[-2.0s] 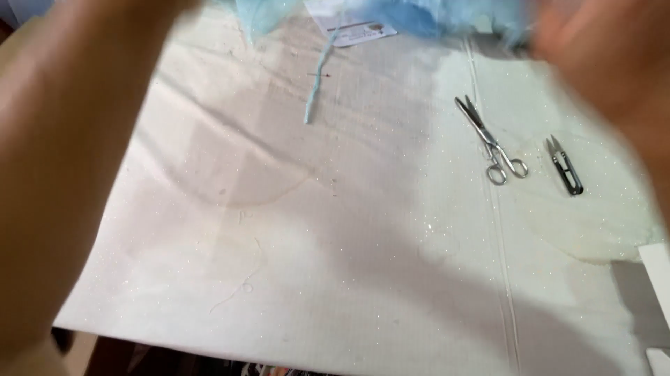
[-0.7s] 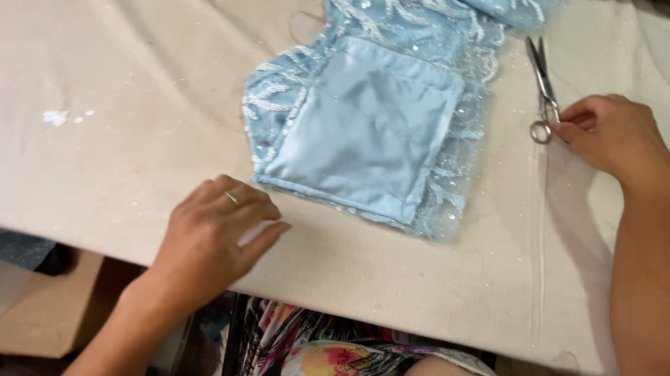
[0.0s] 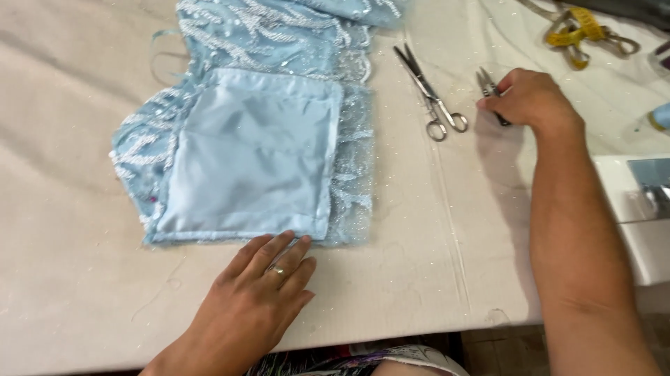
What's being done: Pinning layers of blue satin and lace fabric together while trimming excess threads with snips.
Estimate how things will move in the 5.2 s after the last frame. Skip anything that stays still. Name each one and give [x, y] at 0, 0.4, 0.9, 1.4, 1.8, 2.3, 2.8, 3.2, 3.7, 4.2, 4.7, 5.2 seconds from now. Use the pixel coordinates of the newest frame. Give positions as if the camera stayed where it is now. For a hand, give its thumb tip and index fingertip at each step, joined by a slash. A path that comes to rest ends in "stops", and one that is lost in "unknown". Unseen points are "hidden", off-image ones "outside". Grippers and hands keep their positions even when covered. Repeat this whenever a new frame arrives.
small black thread snips: [493, 98] [504, 71] [425, 203] [413, 192] [381, 173] [390, 158] [376, 195] [374, 195] [373, 200] [373, 199] [372, 200] [394, 166]
left hand: [311, 291]/[309, 262] [316, 278]/[311, 257] [352, 243]/[350, 234] [341, 204]/[347, 209] [330, 189]/[332, 197] [335, 208]/[334, 203] [331, 206]/[335, 201] [333, 207]/[339, 201] [334, 209]/[341, 201] [331, 207]/[338, 198] [332, 207]/[339, 199] [327, 197]/[326, 182]
right hand: [479, 104]/[499, 96] [505, 69]/[498, 63] [424, 200]/[416, 229] [387, 218]/[383, 210] [351, 197]/[350, 191] [367, 160]/[360, 162] [349, 189]/[363, 216] [350, 193]/[360, 218] [350, 198]/[361, 222] [351, 199]/[362, 222] [348, 198]/[363, 222] [356, 174]/[367, 174]

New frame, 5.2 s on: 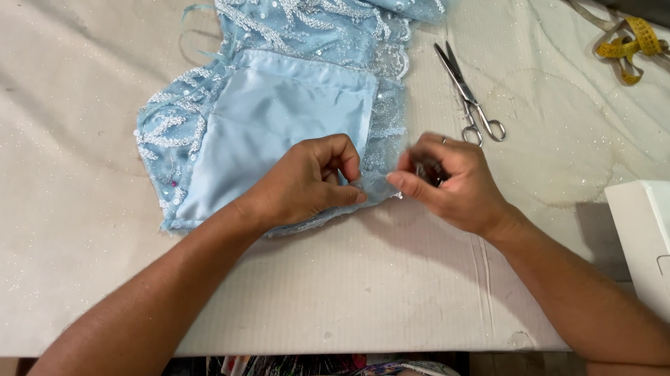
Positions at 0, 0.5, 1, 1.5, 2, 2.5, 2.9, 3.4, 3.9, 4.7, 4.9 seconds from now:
small black thread snips: [427, 171] [416, 176] [412, 178] [412, 179] [401, 206] [401, 204] [402, 204] [397, 203] [394, 203] [387, 203] [386, 200]
left hand: [354, 197]/[355, 181] [356, 202]/[362, 186] [360, 202]/[370, 188] [362, 205]/[369, 203] [360, 206]/[365, 202] [359, 206]/[363, 200] [359, 205]/[364, 201] [360, 204]/[365, 196] stops
right hand: [390, 176]/[400, 177] [383, 178]/[391, 195] [380, 178]/[392, 195] [381, 181]/[393, 199] [398, 203]/[399, 217] [393, 202]/[398, 213] [392, 202]/[399, 214] [392, 202]/[394, 212] [380, 208]/[391, 210] stops

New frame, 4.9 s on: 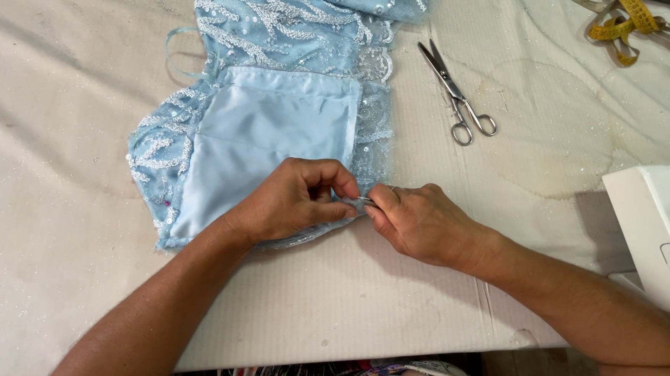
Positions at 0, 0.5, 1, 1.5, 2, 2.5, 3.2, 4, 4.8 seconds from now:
light blue satin and beaded lace bodice: [283, 110] [283, 111] [290, 106] [295, 107] [289, 111] [285, 96] [281, 97] [271, 98] [281, 98]
small black thread snips: [376, 205] [395, 186] [404, 173] [401, 187] [409, 187] [392, 168] [381, 164] [386, 171] [371, 152]
left hand: [349, 214]/[353, 199] [349, 213]/[352, 207] [355, 213]/[341, 230] [363, 223]/[343, 233] [371, 245]/[347, 224] [350, 187]/[344, 208] [334, 195]/[333, 201] [318, 183]/[313, 185] [334, 190]/[330, 194]
right hand: [370, 210]/[380, 212] [366, 196]/[371, 205] [374, 176]/[384, 195] [365, 201]/[370, 203] [375, 200]/[376, 203] [360, 182]/[370, 194] [348, 170]/[349, 173] [347, 194]/[351, 175] [337, 169]/[339, 160]

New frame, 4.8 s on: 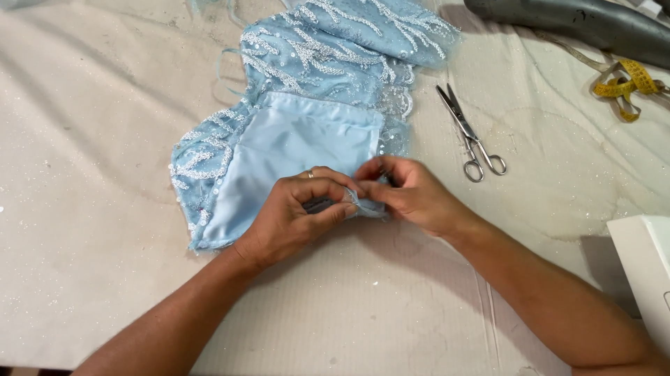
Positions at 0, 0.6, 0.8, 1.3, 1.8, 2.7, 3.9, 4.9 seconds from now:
small black thread snips: [388, 179] [375, 214] [375, 214] [374, 213] [371, 213] [367, 213] [407, 168] [372, 215]
left hand: [354, 210]/[349, 213] [346, 213]/[347, 212] [347, 214]/[347, 212] [347, 213]/[348, 211] [346, 212]/[346, 212] [347, 214]/[347, 214] [340, 222]/[337, 216] [335, 210]/[332, 216]
right hand: [356, 191]/[358, 183] [380, 205]/[384, 239] [379, 204]/[383, 237] [376, 203]/[383, 236] [376, 207]/[377, 237] [371, 208]/[375, 237] [368, 174]/[373, 169] [372, 193]/[371, 238]

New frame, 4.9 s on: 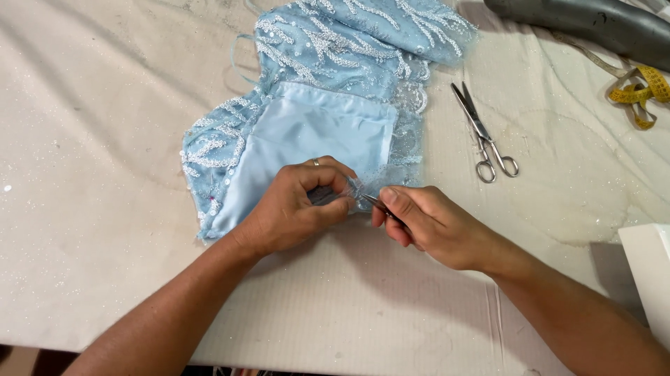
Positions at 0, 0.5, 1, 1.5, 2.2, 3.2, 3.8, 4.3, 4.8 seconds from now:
small black thread snips: [387, 210] [384, 206] [381, 205] [383, 202] [421, 160] [382, 203] stops
left hand: [349, 204]/[346, 209] [348, 202]/[345, 207] [348, 202]/[346, 207] [348, 202]/[347, 206] [352, 212]/[349, 215] [328, 206]/[326, 211] stops
right hand: [389, 188]/[385, 233] [384, 181]/[386, 230] [382, 181]/[384, 228] [378, 189]/[385, 226] [379, 171]/[382, 170] [370, 182]/[369, 216] stops

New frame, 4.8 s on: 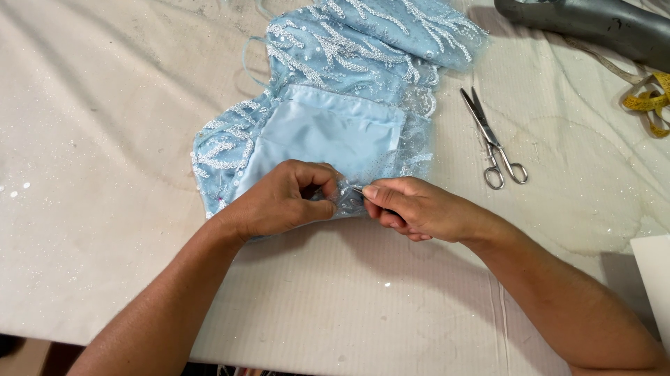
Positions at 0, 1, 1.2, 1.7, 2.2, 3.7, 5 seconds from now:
light blue satin and beaded lace bodice: [338, 116] [338, 123] [341, 125] [342, 129] [337, 126] [325, 130] [326, 130]
small black thread snips: [383, 206] [396, 191] [399, 196] [394, 192] [394, 169] [369, 205] [364, 207]
left hand: [333, 211]/[332, 215] [343, 233]/[335, 240] [362, 257]/[338, 259] [353, 221]/[347, 220] [346, 215]/[351, 221] [338, 221]/[341, 230] [338, 222]/[341, 230]
right hand: [370, 189]/[372, 219] [365, 200]/[365, 198] [370, 212]/[368, 208] [370, 207]/[365, 208] [370, 175]/[366, 178] [365, 201]/[379, 235] [362, 200]/[382, 233]

